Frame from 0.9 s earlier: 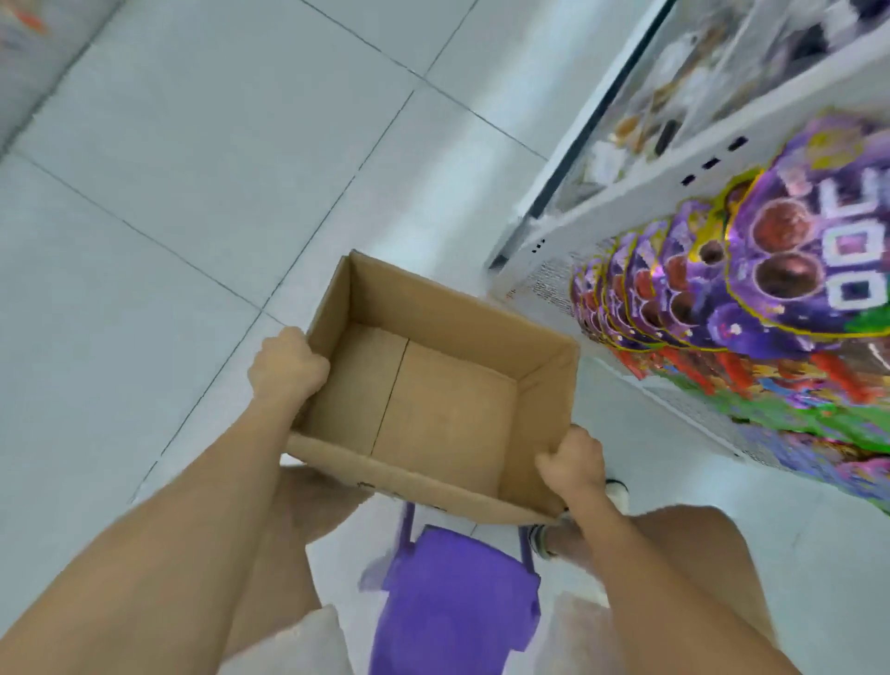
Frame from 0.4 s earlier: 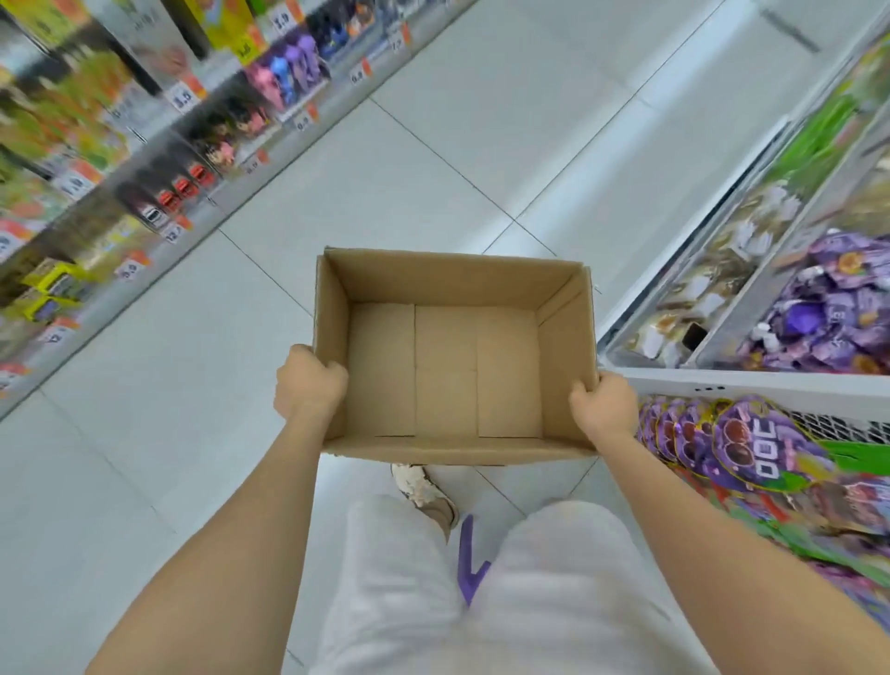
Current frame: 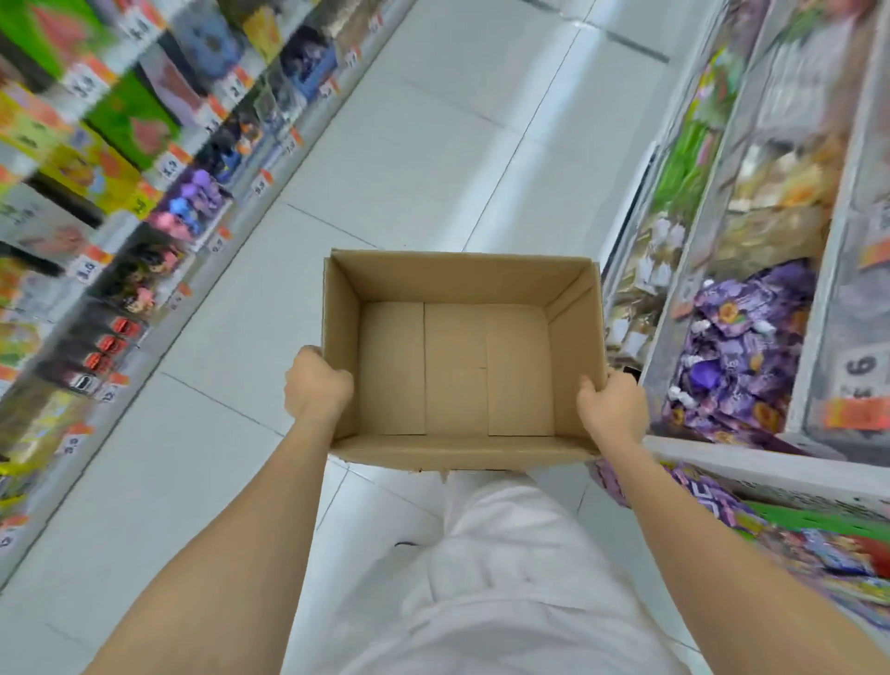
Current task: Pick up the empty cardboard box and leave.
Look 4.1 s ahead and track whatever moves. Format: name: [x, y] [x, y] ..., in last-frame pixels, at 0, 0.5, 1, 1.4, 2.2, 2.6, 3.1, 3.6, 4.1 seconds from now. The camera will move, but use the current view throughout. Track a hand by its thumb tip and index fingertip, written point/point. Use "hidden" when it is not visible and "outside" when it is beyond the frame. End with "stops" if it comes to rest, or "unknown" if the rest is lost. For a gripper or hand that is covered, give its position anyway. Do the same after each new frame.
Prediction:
empty brown cardboard box: [462, 362] [508, 91] outside outside outside outside outside outside outside
left hand: [333, 382]/[324, 362] [393, 89]/[384, 79] outside outside outside outside outside outside outside
right hand: [584, 379]/[591, 392] [617, 125]/[618, 140] outside outside outside outside outside outside outside

